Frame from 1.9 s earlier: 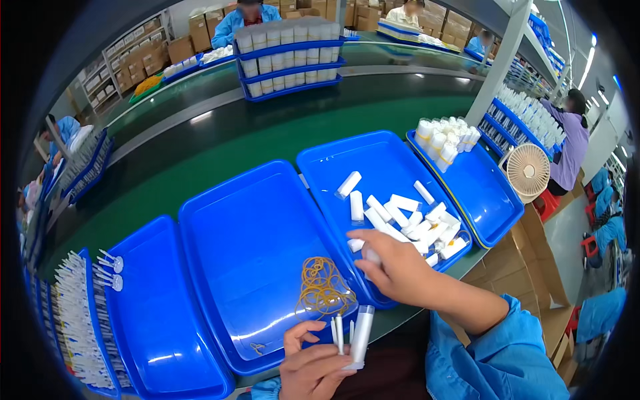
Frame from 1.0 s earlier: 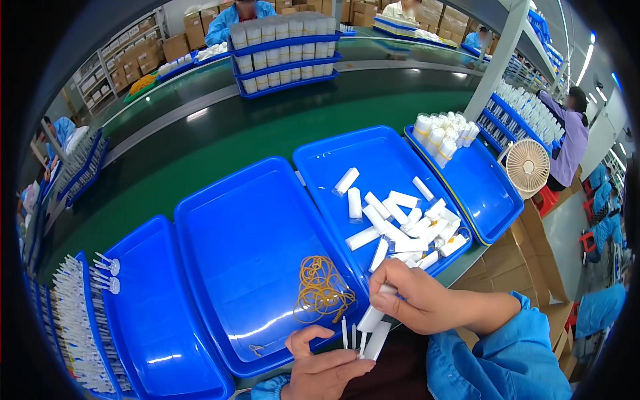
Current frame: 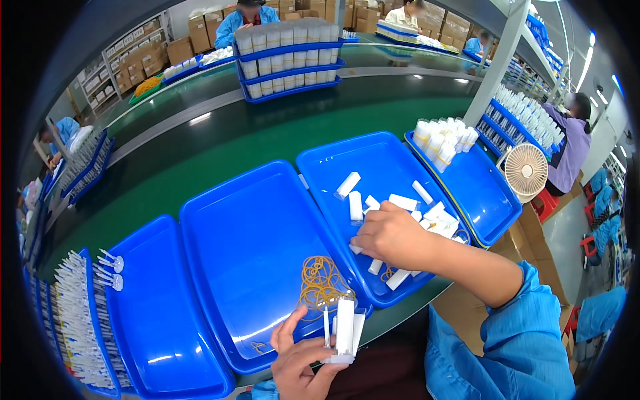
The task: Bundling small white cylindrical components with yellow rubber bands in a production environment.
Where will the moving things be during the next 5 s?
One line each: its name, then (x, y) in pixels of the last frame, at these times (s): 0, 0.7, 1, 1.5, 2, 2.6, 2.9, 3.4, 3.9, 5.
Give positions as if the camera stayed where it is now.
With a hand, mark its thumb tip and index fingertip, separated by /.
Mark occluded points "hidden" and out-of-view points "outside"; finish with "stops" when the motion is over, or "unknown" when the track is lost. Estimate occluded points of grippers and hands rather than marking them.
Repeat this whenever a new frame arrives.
white pronged holder with tube bundle: (343, 334) (357, 335) (356, 337) (363, 343) (347, 342) (316, 325) (320, 325) (341, 330) (341, 333) (305, 321)
small white tube: (361, 244) (362, 276) (360, 287) (369, 308) (347, 333) (310, 311) (313, 315) (340, 325) (341, 329) (307, 315)
left hand: (343, 359)/(332, 354) (353, 359)/(351, 355) (350, 361)/(349, 359) (350, 367)/(353, 366) (344, 357)/(327, 348) (310, 348)/(294, 328) (320, 353)/(301, 333) (344, 352)/(324, 343) (338, 357)/(320, 341) (311, 344)/(300, 337)
right hand: (369, 251)/(360, 240) (358, 279)/(339, 250) (364, 273)/(344, 269) (367, 299)/(365, 294) (344, 328)/(343, 319) (350, 334)/(332, 322) (350, 337)/(333, 327) (338, 313)/(339, 305) (338, 321)/(339, 304) (358, 183)/(347, 181)

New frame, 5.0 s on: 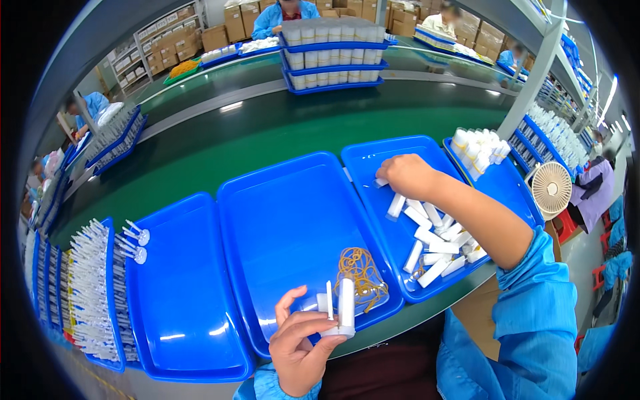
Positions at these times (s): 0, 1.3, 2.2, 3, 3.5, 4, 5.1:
white pronged holder with tube bundle: (339, 310) (365, 324) (364, 315) (342, 331) (334, 365) (286, 335) (322, 339)
small white tube: (384, 179) (375, 288) (368, 312) hidden hidden hidden hidden
yellow rubber band: hidden hidden hidden hidden hidden (341, 279) (381, 275)
left hand: (342, 333)/(334, 325) (369, 356)/(368, 349) (369, 349)/(269, 285) (354, 320)/(361, 295) (371, 365)/(366, 325) (320, 337)/(304, 327) (362, 345)/(321, 290)
right hand: (394, 183)/(384, 179) (368, 271)/(370, 275) (361, 300)/(359, 295) (348, 356)/(311, 297) (370, 394)/(325, 372) (340, 277)/(339, 273) (425, 227)/(396, 271)

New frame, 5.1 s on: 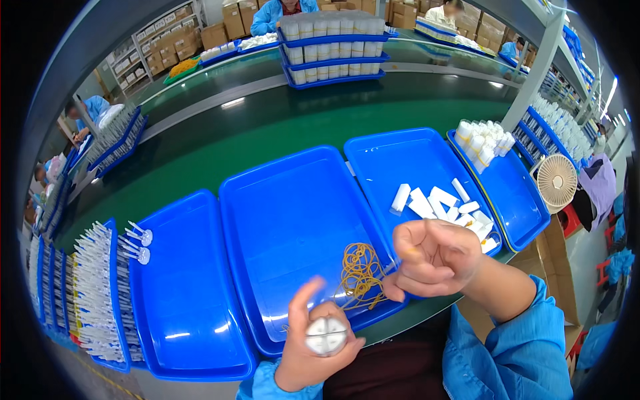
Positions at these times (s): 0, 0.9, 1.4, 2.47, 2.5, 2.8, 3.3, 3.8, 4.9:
white pronged holder with tube bundle: (326, 336) (378, 328) (516, 160) (497, 158) stops
white pronged holder with tube bundle: (136, 252) (136, 252) (136, 252) (151, 262) (160, 275) (319, 335) (393, 323) (392, 318) (320, 288)
small white tube: (401, 198) (401, 198) (401, 198) (380, 199) (378, 199) (405, 223) (412, 271) (411, 282) (326, 280)
yellow rubber band: (385, 272) (369, 331) (509, 163) hidden hidden hidden hidden hidden hidden
left hand: (366, 342)/(325, 287) (381, 332)/(342, 289) (198, 312)/(183, 272) (152, 282)/(148, 277) (161, 292)/(155, 288) (319, 361)/(305, 345) (385, 344)/(384, 341) (383, 339)/(383, 336) (328, 313)/(323, 298)
right hand: (430, 223)/(400, 268) (382, 348)/(366, 318) (514, 162)/(521, 147) (390, 206)/(384, 200) (388, 206)/(382, 199) (404, 220)/(396, 194) (415, 257)/(394, 236) (415, 275)/(410, 269) (493, 162)/(497, 155)

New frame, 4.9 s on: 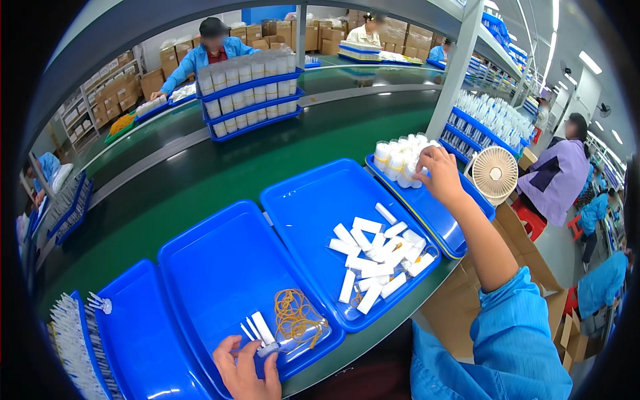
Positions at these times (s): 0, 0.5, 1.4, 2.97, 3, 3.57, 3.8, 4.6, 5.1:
white pronged holder with tube bundle: (421, 172) (321, 368) (305, 368) (420, 172) (429, 171) (411, 175) stops
white pronged holder with tube bundle: (261, 335) (261, 335) (261, 335) (261, 335) (261, 335) (261, 335) (261, 335) (261, 336) (316, 354)
small white tube: (263, 327) (263, 327) (263, 327) (263, 327) (263, 327) (263, 327) (263, 327) (261, 329) (325, 350)
small white tube: (347, 286) (347, 286) (347, 286) (347, 286) (347, 286) (347, 286) (347, 286) (338, 286) (335, 308)
yellow rubber band: hidden (328, 376) (317, 377) (419, 172) (429, 171) hidden hidden hidden hidden
left hand: (271, 357)/(259, 346) (302, 362)/(321, 325) (288, 363)/(313, 328) outside/(272, 377) outside/(265, 388) (122, 358)/(112, 344) (132, 354)/(126, 347) (275, 353)/(268, 345) (315, 381)/(321, 376)
right hand: (419, 176)/(422, 169) (341, 368)/(346, 358) (326, 370)/(326, 353) (431, 179)/(435, 161) (436, 169)/(441, 152) (411, 175)/(415, 156) (366, 231)/(362, 213) (352, 286)/(338, 280) (336, 311)/(323, 287)

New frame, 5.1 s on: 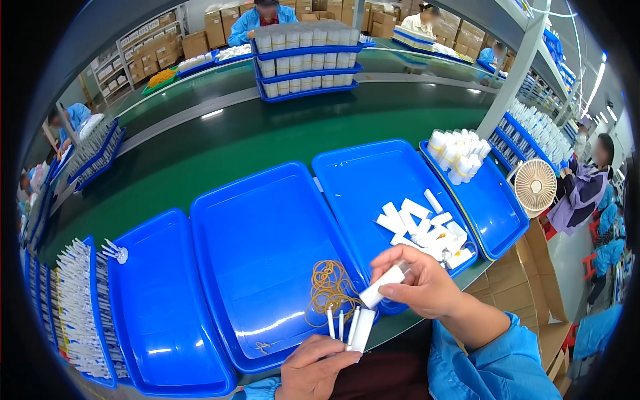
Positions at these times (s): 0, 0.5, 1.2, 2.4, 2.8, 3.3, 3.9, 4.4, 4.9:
white pronged holder with tube bundle: (351, 332) (361, 339) (373, 353) (369, 333) (363, 332) (376, 344) (373, 349) (349, 329) (361, 328)
small white tube: (383, 286) (385, 291) (399, 329) hidden hidden hidden hidden hidden hidden
small white tube: (391, 225) (391, 225) (391, 225) (382, 283) (380, 293) (393, 311) (378, 341) (357, 321) hidden
small white tube: (394, 215) (394, 215) (394, 215) (394, 215) (394, 215) (394, 215) (394, 215) (383, 222) (375, 276)
left hand: (343, 360)/(353, 356) (356, 363)/(364, 360) (362, 377)/(374, 377) (359, 353)/(362, 351) (354, 352)/(355, 352) (359, 366)/(371, 369) (365, 363)/(353, 352) (352, 354)/(341, 346) (364, 357)/(361, 348)
right hand: (382, 289)/(372, 262) (391, 287)/(373, 267) (403, 315)/(394, 315) (387, 282)/(357, 247) (386, 284)/(384, 277) (395, 293)/(390, 299) (377, 330)/(369, 329) (387, 223)/(381, 206) (375, 275)/(353, 245)

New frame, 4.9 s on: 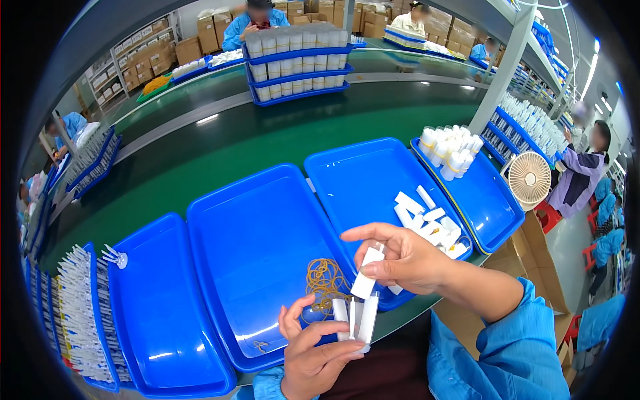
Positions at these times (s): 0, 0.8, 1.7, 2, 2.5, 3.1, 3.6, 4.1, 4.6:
white pronged holder with tube bundle: (356, 324) (364, 337) (305, 375) (267, 355) (290, 365) (295, 378) (293, 340) (327, 354) (480, 170)
small white tube: (368, 272) (375, 305) hidden hidden hidden hidden hidden hidden hidden
yellow rubber band: hidden hidden hidden (308, 302) (316, 313) (354, 324) (350, 363) (315, 356) (477, 170)
left hand: (360, 353)/(356, 344) (365, 368)/(368, 363) outside/(326, 359) (286, 351)/(277, 346) (312, 382)/(308, 361) outside/(323, 379) (328, 346)/(251, 284) (350, 357)/(280, 312) (156, 320)/(141, 286)
right hand: (367, 271)/(345, 242) (374, 298)/(348, 281) (322, 346)/(298, 325) (305, 303)/(305, 296) (320, 307)/(310, 301) (368, 290)/(361, 304) (415, 367)/(367, 366) (323, 373)/(312, 348) (482, 176)/(489, 152)

